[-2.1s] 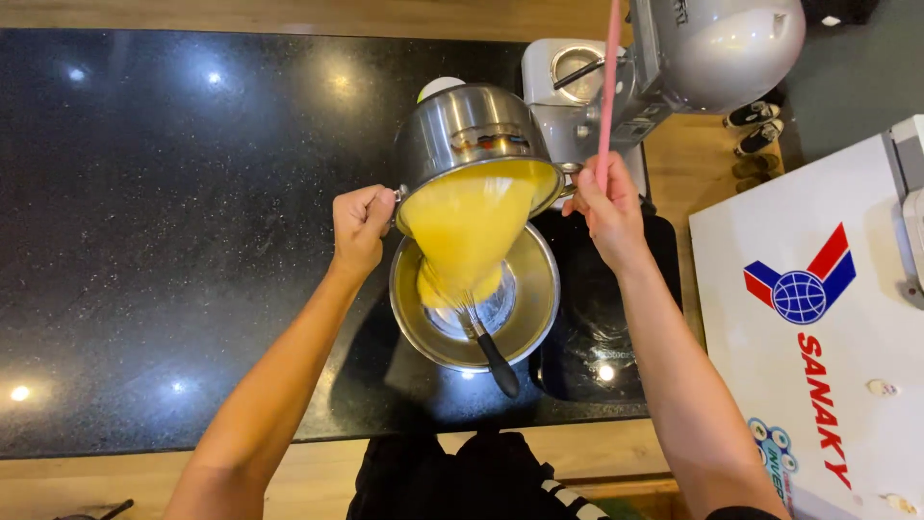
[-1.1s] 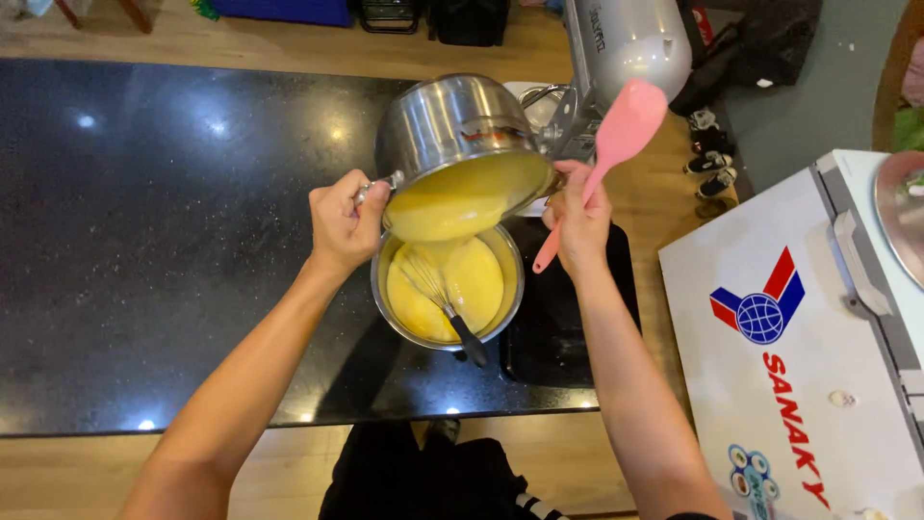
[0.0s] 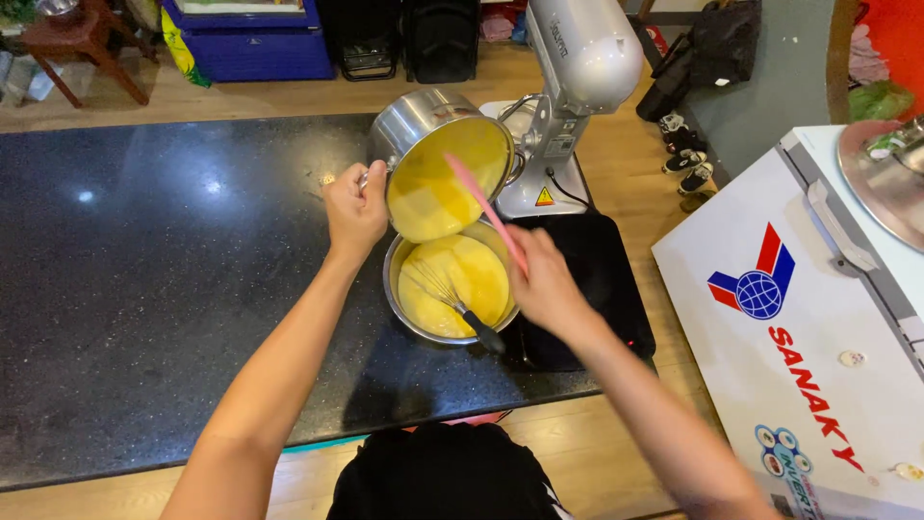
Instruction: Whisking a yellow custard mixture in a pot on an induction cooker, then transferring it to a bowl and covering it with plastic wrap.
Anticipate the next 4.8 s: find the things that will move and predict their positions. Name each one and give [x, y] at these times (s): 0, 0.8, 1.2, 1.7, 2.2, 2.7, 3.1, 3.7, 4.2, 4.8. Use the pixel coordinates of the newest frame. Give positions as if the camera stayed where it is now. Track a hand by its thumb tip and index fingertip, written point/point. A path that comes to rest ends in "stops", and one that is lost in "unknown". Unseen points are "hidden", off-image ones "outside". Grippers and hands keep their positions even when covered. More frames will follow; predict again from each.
stainless steel pot: [440, 163] [458, 155] [469, 162] [466, 171] [472, 175] [475, 176] [475, 177] [491, 163] [492, 164] [493, 155]
pink silicone spatula: [487, 211] [535, 146] [453, 193] [494, 162] [502, 170] [534, 163] [542, 170] [536, 209] [557, 209] [534, 227]
left hand: [379, 162]/[368, 197] [414, 161]/[399, 194] [422, 161]/[399, 190] [416, 150]/[400, 183] [428, 158]/[407, 190] [433, 160]/[410, 191] [437, 162]/[411, 191] [455, 182]/[431, 204] stops
right hand: [513, 257]/[506, 227] [562, 179]/[553, 158] [471, 205]/[471, 191] [514, 178]/[514, 161] [532, 192]/[533, 178] [554, 183]/[556, 173] [563, 196]/[569, 188] [548, 231]/[556, 224] [568, 229]/[570, 224] [547, 250]/[551, 242]

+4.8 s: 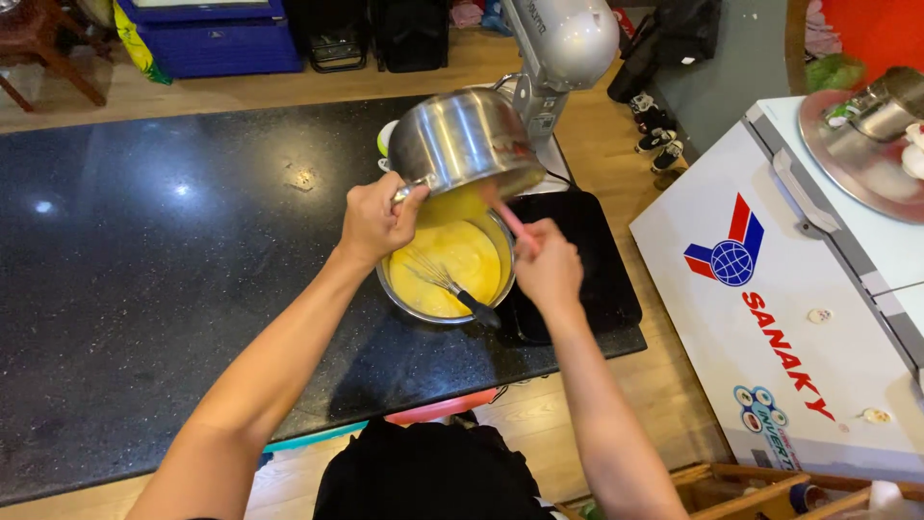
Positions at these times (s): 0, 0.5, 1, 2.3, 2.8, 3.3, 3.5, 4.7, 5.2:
stainless steel pot: [462, 150] [460, 151] [458, 156] [445, 167] [442, 170] [439, 171] [445, 174] [444, 182] [438, 182]
pink silicone spatula: [510, 220] [525, 213] [467, 237] [502, 241] [442, 264] [496, 261] [502, 254] [487, 274] [483, 261]
left hand: [424, 186]/[402, 203] [424, 189]/[400, 207] [412, 184]/[392, 203] [396, 184]/[377, 208] [397, 188]/[380, 212] [395, 187]/[377, 210] [399, 189]/[379, 213] [396, 193]/[379, 216] [392, 185]/[372, 212]
right hand: [525, 241]/[528, 234] [533, 230]/[544, 231] [496, 257]/[503, 255] [526, 276]/[535, 280] [483, 294]/[492, 293] [530, 292]/[536, 293] [528, 283]/[534, 284] [518, 292]/[523, 293] [514, 280]/[521, 279]

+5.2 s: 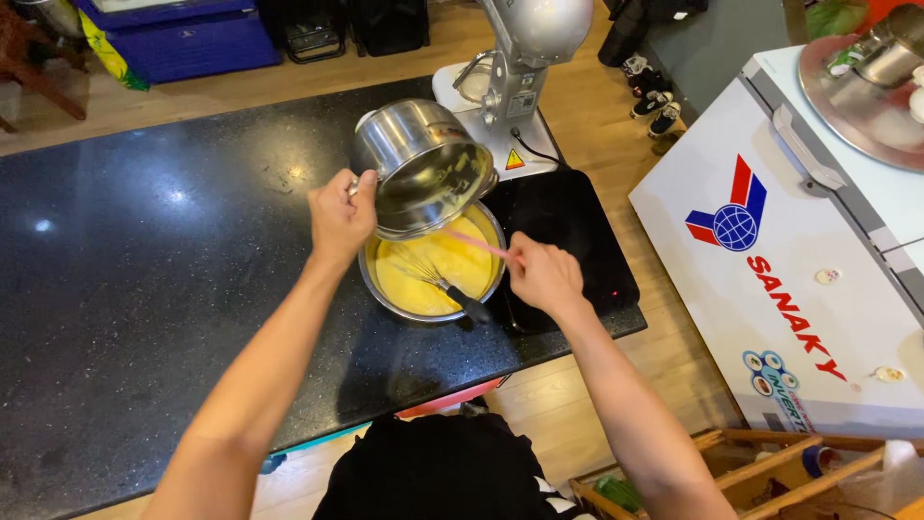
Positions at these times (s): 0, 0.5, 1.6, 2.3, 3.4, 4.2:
stainless steel pot: [422, 166] [386, 127] [379, 158] [378, 148] [377, 151] [326, 145]
pink silicone spatula: [476, 243] [485, 263] [445, 177] [419, 202] [367, 219] [434, 227]
left hand: [374, 174]/[357, 203] [330, 136]/[335, 177] [327, 152]/[328, 199] [331, 147]/[332, 191] [281, 179]/[301, 186] [237, 167]/[261, 172]
right hand: [509, 259]/[517, 258] [510, 284]/[520, 284] [497, 193]/[502, 187] [466, 233]/[476, 239] [393, 243]/[402, 239] [463, 259]/[473, 261]

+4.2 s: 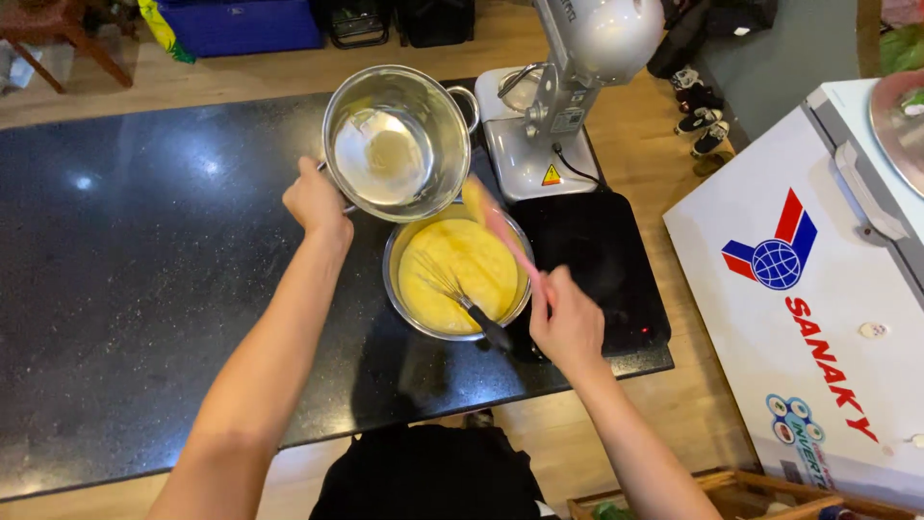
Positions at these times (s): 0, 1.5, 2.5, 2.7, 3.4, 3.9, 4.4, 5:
stainless steel pot: [396, 143] [410, 160] [412, 146] [407, 149] [419, 128] [416, 151] [416, 164] [245, 247]
pink silicone spatula: [508, 241] [465, 203] [462, 215] [452, 240] [438, 238] [503, 272] [480, 272] [468, 285]
left hand: [307, 159]/[329, 166] [321, 121]/[340, 175] [345, 117]/[348, 174] [344, 121]/[348, 175] [381, 137]/[367, 180] [363, 146]/[355, 190] [362, 156]/[360, 200] [147, 262]/[182, 302]
right hand: [535, 277]/[546, 279] [492, 241]/[497, 244] [487, 253]/[494, 259] [490, 270]/[499, 269] [476, 271]/[493, 283] [529, 305]/[540, 311] [516, 304]/[529, 309] [498, 311]/[510, 315]

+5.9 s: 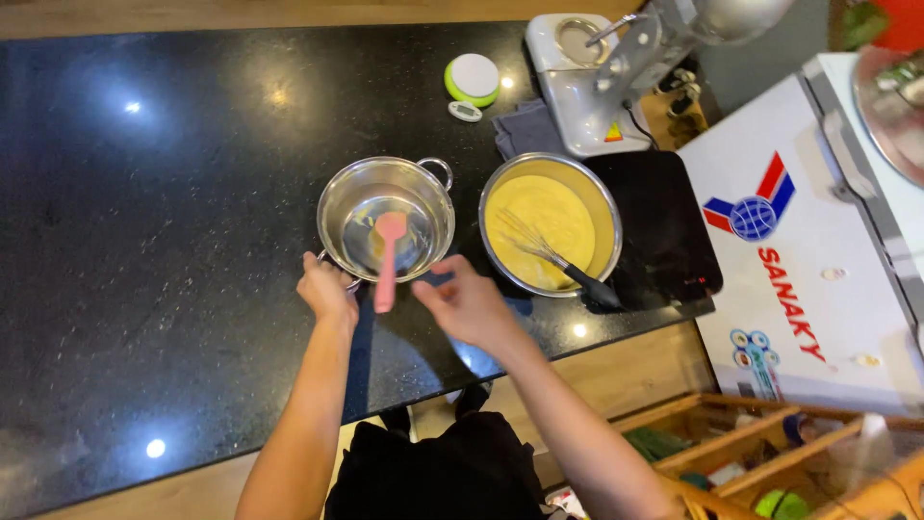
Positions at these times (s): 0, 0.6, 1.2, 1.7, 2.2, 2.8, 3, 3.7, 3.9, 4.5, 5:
stainless steel pot: [385, 220] [415, 204] [400, 199] [407, 197] [407, 191] [413, 187] [413, 185] [417, 192] [398, 196] [355, 199] [355, 199]
wire whisk with black handle: [557, 260] [563, 256] [595, 236] [560, 264] [564, 272] [573, 266] [570, 271] [490, 232] [414, 239] stops
steel mixing bowl: [550, 225] [550, 225] [550, 225] [550, 225] [550, 225] [550, 225] [550, 225] [550, 225] [550, 225] [540, 231] [590, 244]
left hand: [305, 253]/[321, 270] [339, 208]/[350, 228] [332, 224]/[340, 233] [339, 221]/[354, 238] [339, 217]/[354, 233] [347, 213]/[360, 229] [349, 213]/[362, 232] [349, 212]/[359, 232] [326, 215]/[337, 235] [486, 274]/[485, 267] [549, 233]/[541, 259]
right hand: [419, 290]/[440, 272] [579, 279]/[609, 268] [611, 274]/[608, 266] [569, 304]/[568, 302] [571, 306]/[569, 304] [580, 304]/[578, 300] [577, 306]/[576, 302] [508, 270]/[507, 263] [458, 280]/[469, 273] [612, 195]/[623, 198] [688, 194]/[667, 224]

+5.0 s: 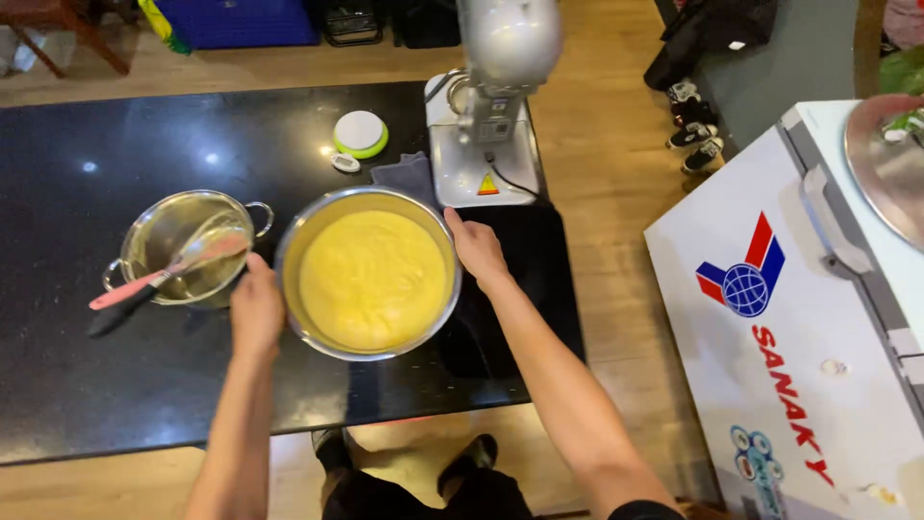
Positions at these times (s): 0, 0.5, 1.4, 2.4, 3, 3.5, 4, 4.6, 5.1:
steel mixing bowl: [368, 273] [572, 315] outside outside stops
left hand: [254, 258]/[280, 288] [501, 233]/[506, 281] outside outside outside outside unknown
right hand: [447, 212]/[450, 246] [704, 292]/[680, 325] outside outside outside outside unknown

